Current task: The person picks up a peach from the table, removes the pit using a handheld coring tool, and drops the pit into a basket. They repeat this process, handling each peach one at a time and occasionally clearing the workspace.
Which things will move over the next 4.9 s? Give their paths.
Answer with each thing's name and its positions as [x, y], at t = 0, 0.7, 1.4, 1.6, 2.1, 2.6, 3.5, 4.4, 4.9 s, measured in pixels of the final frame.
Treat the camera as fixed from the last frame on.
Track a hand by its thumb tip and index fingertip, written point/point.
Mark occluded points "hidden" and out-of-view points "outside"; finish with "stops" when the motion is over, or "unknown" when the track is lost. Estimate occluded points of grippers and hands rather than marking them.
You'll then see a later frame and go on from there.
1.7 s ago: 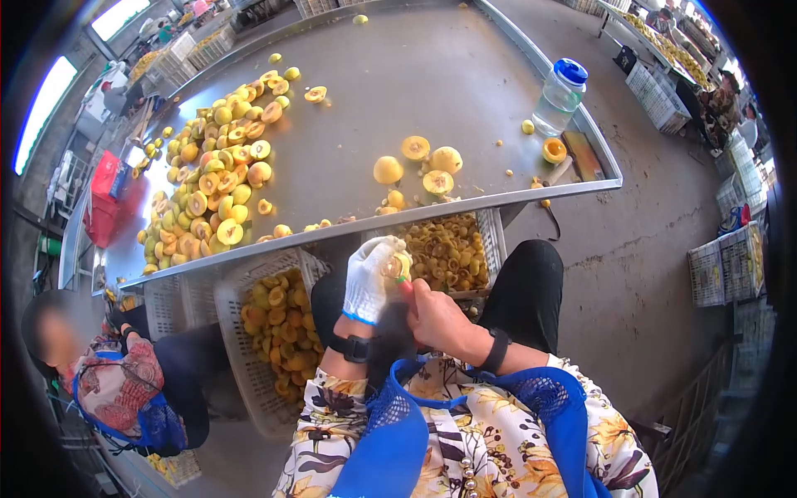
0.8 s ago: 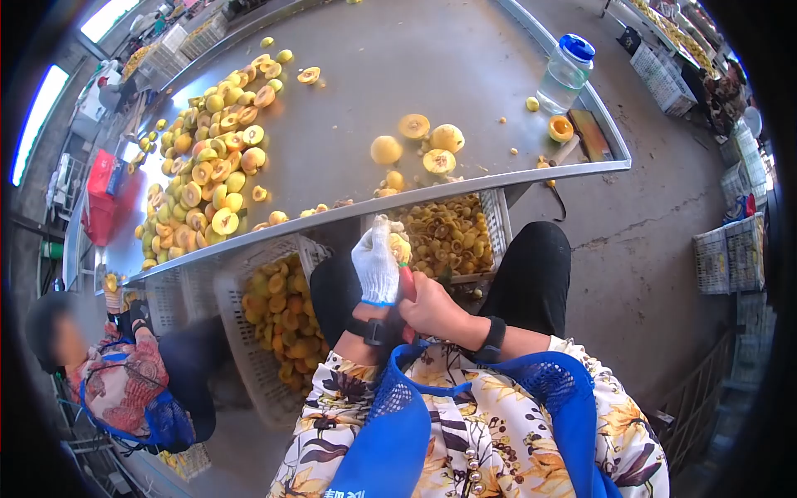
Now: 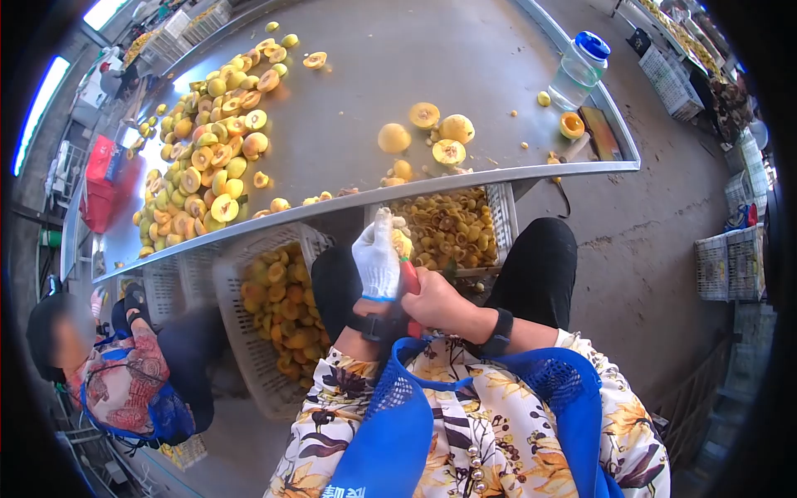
red-handled coring tool: [410, 280] [411, 270] [386, 281] [390, 282] [398, 284] [412, 282] [399, 279] [394, 257] [431, 258]
yellow peach half: [401, 243] [386, 243] [384, 247] [380, 251] [385, 255] [391, 256] [391, 248] [377, 257] hidden
left hand: [382, 212]/[401, 223] [359, 212]/[390, 220] [364, 219]/[386, 232] [359, 220]/[382, 237] [375, 226]/[391, 238] [376, 220]/[394, 235] [381, 220]/[395, 231] [357, 225]/[376, 228] [277, 278]/[258, 272]
right hand: [406, 298]/[404, 292] [410, 283]/[412, 270] [378, 297]/[380, 297] [387, 298]/[390, 292] [395, 306]/[395, 303] [414, 293]/[420, 288] [391, 297]/[392, 294] [388, 280]/[383, 272] [425, 266]/[430, 258]

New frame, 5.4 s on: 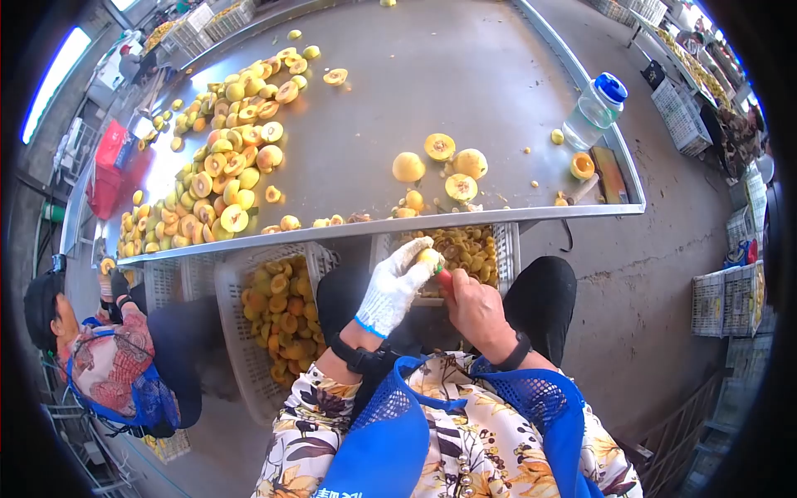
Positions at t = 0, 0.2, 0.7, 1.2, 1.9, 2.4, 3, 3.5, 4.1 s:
red-handled coring tool: [446, 280] [444, 281] [487, 262] [478, 257] [441, 288] [432, 299] [451, 282] [469, 271] [510, 242]
yellow peach half: [407, 167] [407, 167] [410, 166] [405, 197] [416, 257] [413, 271] [378, 259] hidden hidden
yellow peach half: [461, 187] [461, 187] [461, 187] [461, 187] [461, 187] [461, 187] [461, 187] [461, 187] [475, 227]
left hand: [431, 262]/[431, 245] [434, 259]/[435, 250] [422, 171]/[413, 148] [389, 175]/[416, 179] [399, 238]/[415, 227] [407, 240]/[419, 243] [367, 230]/[381, 234] [418, 197]/[399, 174] [480, 251]/[484, 203]
right hand: [449, 292]/[457, 287] [452, 284]/[461, 286] [484, 278]/[492, 255] [469, 269]/[475, 249] [436, 299]/[450, 293] [435, 315]/[440, 303] [443, 305]/[435, 299] [461, 284]/[467, 282] [496, 243]/[500, 239]

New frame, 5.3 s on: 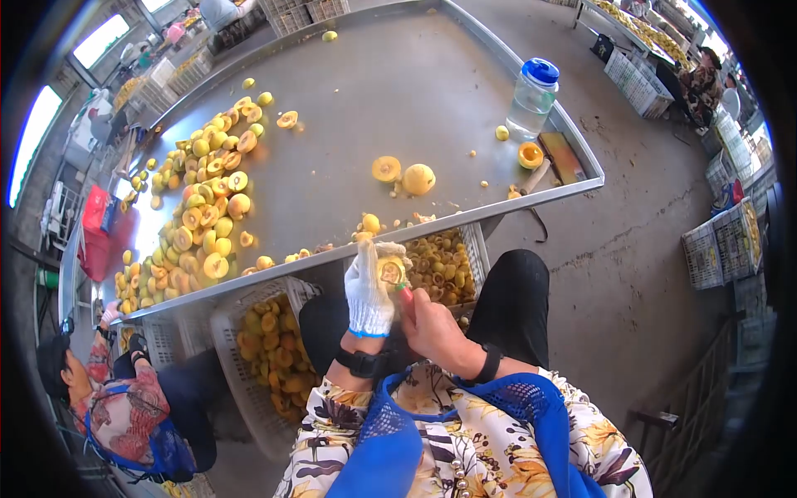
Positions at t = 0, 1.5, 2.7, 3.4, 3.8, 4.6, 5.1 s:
red-handled coring tool: [406, 299] [417, 301] [407, 264] [406, 306] [404, 294] [404, 301] [401, 314]
yellow peach half: [386, 169] [386, 169] [378, 260] [387, 280] [389, 264] [386, 269] [389, 283]
left hand: [358, 242]/[390, 244] [280, 278]/[263, 276] [361, 250]/[376, 237] [375, 241]/[405, 260] [370, 236]/[393, 241] [372, 238]/[394, 245] [394, 242]/[408, 267]
right hand: [404, 315]/[416, 307] [424, 309]/[425, 306] [393, 272]/[401, 258] [412, 318]/[419, 309] [404, 308]/[410, 298] [404, 314]/[408, 303] [403, 330]/[406, 320]

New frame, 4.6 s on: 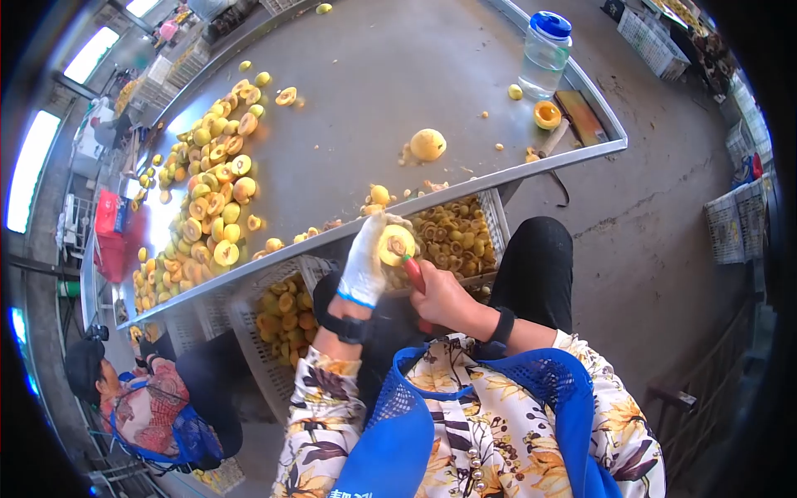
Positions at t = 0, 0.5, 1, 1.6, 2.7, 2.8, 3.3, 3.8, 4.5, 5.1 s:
red-handled coring tool: [416, 279] [413, 292] [411, 291] [417, 297] [426, 272] [445, 247] [405, 259] [423, 258] [400, 304] [441, 271]
yellow peach half: [395, 245] [399, 259] [399, 257] [404, 256] [384, 252] [380, 253] [389, 265] [378, 260] [384, 273] [282, 306]
left hand: [376, 213]/[402, 219] [402, 216]/[418, 242] [376, 221]/[401, 235] [396, 227]/[407, 245] [344, 226]/[379, 228] [338, 229]/[375, 229] [358, 239]/[389, 237] [348, 239]/[378, 237] [354, 243]/[383, 244] [278, 285]/[277, 288]
right hand: [417, 293]/[421, 280] [416, 310]/[419, 298] [408, 311]/[404, 303] [408, 319]/[403, 310] [413, 291]/[410, 283] [431, 259]/[432, 256] [389, 275]/[400, 258] [411, 274]/[424, 265] [401, 321]/[400, 315] [453, 276]/[446, 265]

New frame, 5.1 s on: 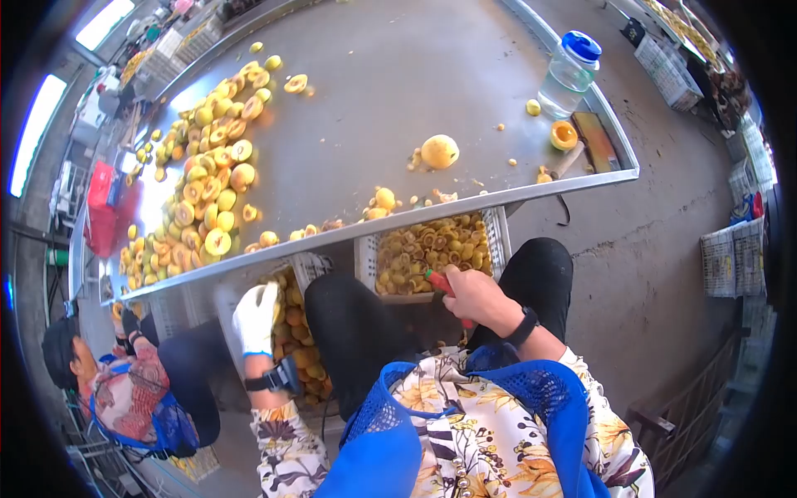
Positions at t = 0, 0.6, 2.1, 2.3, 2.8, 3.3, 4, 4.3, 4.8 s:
red-handled coring tool: [442, 285] [518, 262] [461, 258] [471, 241] [441, 277] [435, 288] [436, 294] [478, 266] [421, 288]
yellow peach half: [440, 152] [446, 154] [423, 266] [431, 242] [418, 241] [414, 260] [426, 256] [402, 253] [393, 256]
left hand: [270, 283]/[268, 285] [448, 166]/[453, 144] [411, 205]/[441, 232] [392, 212]/[434, 212] [379, 220]/[407, 208] [412, 212]/[431, 236] [411, 230]/[417, 226] [375, 226]/[397, 228] [359, 229]/[388, 225]
right hand: [454, 292]/[448, 280] [506, 271]/[512, 253] [442, 277]/[450, 254] [448, 245]/[448, 246] [434, 288]/[450, 284] [443, 305]/[448, 294] [425, 314]/[421, 309] [465, 281]/[459, 278] [421, 299]/[434, 294]

